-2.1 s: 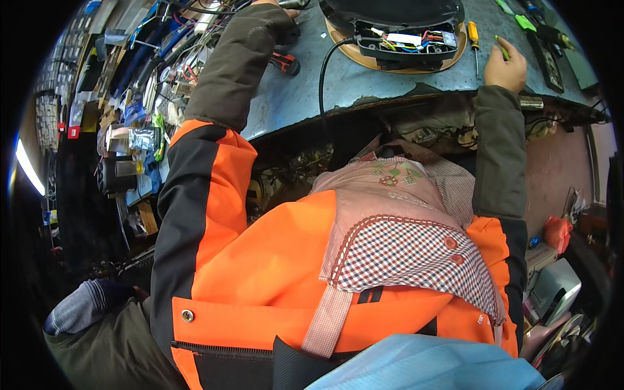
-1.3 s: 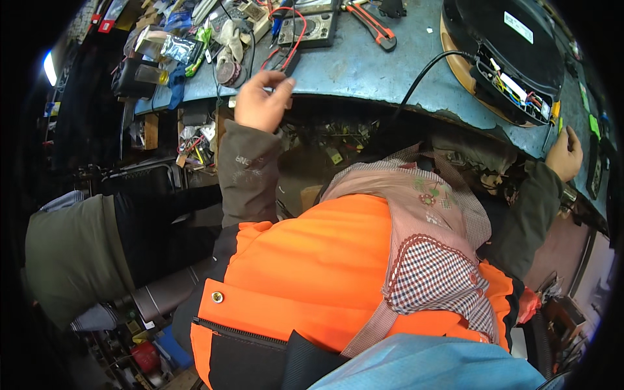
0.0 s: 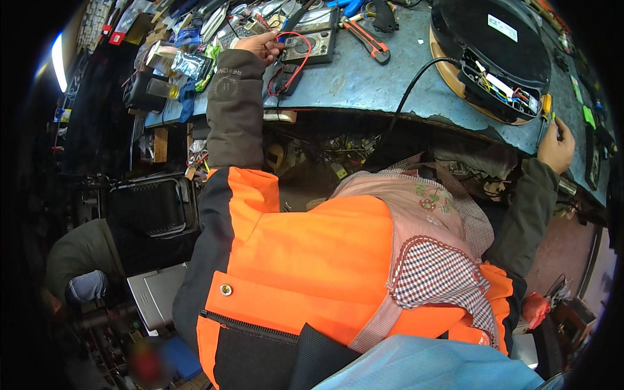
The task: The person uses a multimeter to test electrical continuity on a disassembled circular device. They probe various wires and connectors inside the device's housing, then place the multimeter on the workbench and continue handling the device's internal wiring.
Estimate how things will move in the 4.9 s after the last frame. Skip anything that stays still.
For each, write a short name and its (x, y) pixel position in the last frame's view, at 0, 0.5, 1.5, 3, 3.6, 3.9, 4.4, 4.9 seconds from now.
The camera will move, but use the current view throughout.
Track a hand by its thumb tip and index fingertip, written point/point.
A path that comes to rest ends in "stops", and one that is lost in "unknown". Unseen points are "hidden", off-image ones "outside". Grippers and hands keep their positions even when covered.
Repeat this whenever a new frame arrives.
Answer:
red multimeter probe with lead: (285, 34) (218, 11) (346, 136) (389, 148) (423, 143) (423, 144) (405, 141) (395, 143)
black multimeter probe with lead: (273, 43) (212, 25) (339, 124) (398, 152) (424, 168) (427, 166) (412, 161) (406, 164)
left hand: (274, 32)/(276, 38) (190, 13)/(190, 1) (336, 155)/(351, 139) (390, 166)/(390, 140) (375, 150)/(378, 137) (358, 145)/(357, 142) (293, 197)/(290, 196) (272, 173)/(273, 169)
right hand: (553, 119)/(557, 117) (554, 119)/(557, 117) (345, 115)/(340, 115) (403, 151)/(402, 132) (411, 141)/(424, 136) (412, 144)/(425, 138) (394, 145)/(405, 137) (388, 147)/(398, 140)

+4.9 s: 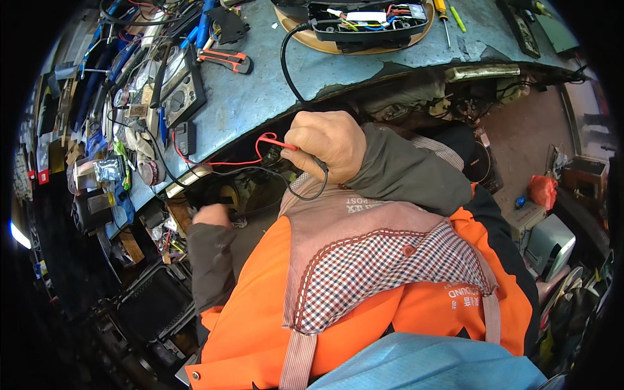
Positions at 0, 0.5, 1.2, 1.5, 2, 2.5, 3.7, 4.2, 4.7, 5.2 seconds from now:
red multimeter probe with lead: (291, 146) (303, 104) (282, 92) (259, 51) (253, 66) (270, 79) (451, 51) (411, 38) (407, 31) (438, 35)
black multimeter probe with lead: (314, 159) (340, 131) (315, 109) (287, 71) (265, 82) (251, 105) (234, 105) stops
black power plug with cord: (200, 198) (235, 80) (228, 76) (225, 81) (232, 87) (215, 102) (210, 106) (215, 104) stops
left hand: (224, 222)/(224, 216) (250, 122)/(252, 122) (218, 78)/(216, 63) (215, 82)/(222, 68) (231, 94)/(226, 72) (216, 119)/(205, 101) (205, 117)/(200, 107) (213, 115)/(206, 105) stops
right hand: (289, 153)/(291, 143) (312, 122)/(310, 108) (299, 102)/(287, 90) (275, 59)/(266, 49) (263, 69)/(263, 60) (260, 107)/(264, 83) (430, 38)/(435, 33) (388, 30)/(393, 25) (386, 24)/(393, 21) (420, 24)/(420, 23)

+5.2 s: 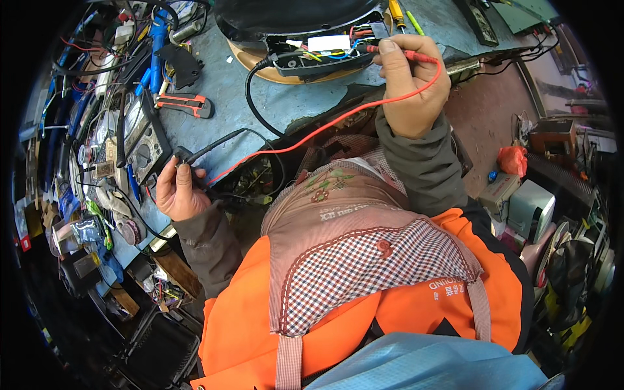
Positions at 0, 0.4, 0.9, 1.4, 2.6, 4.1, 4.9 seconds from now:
red multimeter probe with lead: (402, 54) (400, 57) (396, 59) (392, 63) (406, 70) (375, 42) (350, 48)
right hand: (382, 45)/(382, 43) (376, 49)/(377, 47) (392, 44)/(385, 47) (381, 53)/(375, 51) (396, 61)/(391, 60) (358, 37)/(356, 33) (328, 53)/(331, 42)

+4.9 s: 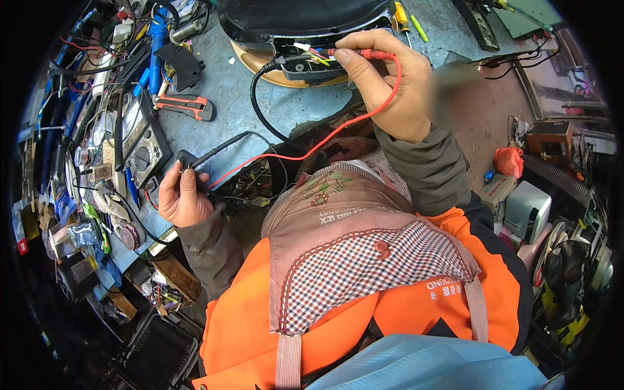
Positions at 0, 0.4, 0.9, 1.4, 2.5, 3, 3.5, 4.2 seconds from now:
red multimeter probe with lead: (359, 54) (353, 57) (354, 56) (377, 59) (362, 75) (364, 76) (367, 74) (376, 65)
right hand: (336, 57)/(340, 46) (332, 63)/(338, 51) (341, 59)/(336, 46) (353, 58)/(353, 49) (344, 79)/(343, 66) (346, 78)/(342, 66) (345, 79)/(347, 66) (355, 66)/(356, 55)

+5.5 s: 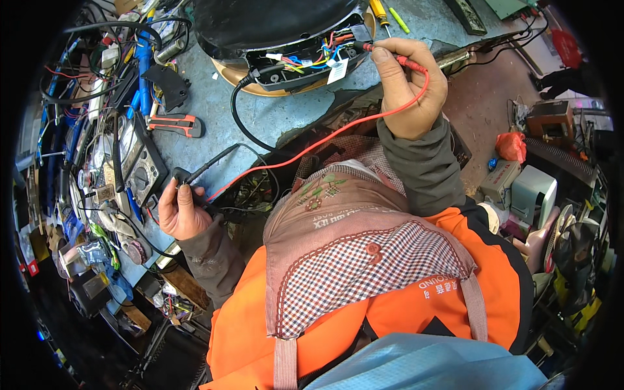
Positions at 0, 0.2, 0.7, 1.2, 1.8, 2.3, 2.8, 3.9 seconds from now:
red multimeter probe with lead: (394, 58) (394, 58) (392, 59) (355, 139) (281, 203) (323, 180) (366, 157) (358, 145)
black multimeter probe with lead: hidden (201, 170) (202, 167) (202, 163) (238, 194) (281, 150) (343, 112) (324, 141)
black power plug with cord: hidden (181, 174) (181, 173) (181, 172) (206, 181) (189, 165) (186, 164) (206, 205)
right hand: (378, 52)/(379, 47) (376, 53)/(377, 49) (378, 54)/(378, 48) (316, 143)/(325, 132) (279, 199)/(258, 198) (303, 173)/(286, 168) (336, 143)/(329, 132) (326, 149)/(328, 129)

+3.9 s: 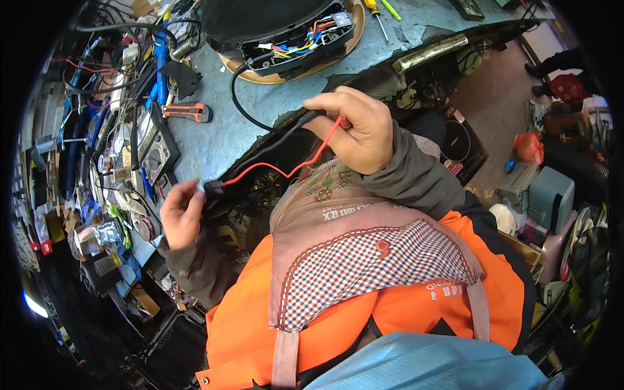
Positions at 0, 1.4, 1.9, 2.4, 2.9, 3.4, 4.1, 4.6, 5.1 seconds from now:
red multimeter probe with lead: (341, 120) (331, 121) (435, 109) (389, 45) (379, 39) (371, 37) (392, 35) (373, 37) (386, 35)
black multimeter probe with lead: (308, 117) (300, 118) outside (284, 9) (300, 13) (291, 14) (330, 6) (299, 12) (324, 7)
left hand: (201, 193)/(193, 179) (290, 138)/(291, 108) outside (285, 16)/(297, 1) (304, 21)/(316, 8) (297, 21)/(305, 12) (333, 18)/(335, 9) (310, 18)/(316, 11) (332, 20)/(336, 9)
right hand: (312, 125)/(310, 104) (302, 137)/(305, 115) (408, 74)/(408, 81) (366, 37)/(374, 28) (352, 34)/(358, 27) (347, 32)/(353, 25) (369, 26)/(372, 23) (352, 34)/(359, 29) (364, 27)/(368, 23)

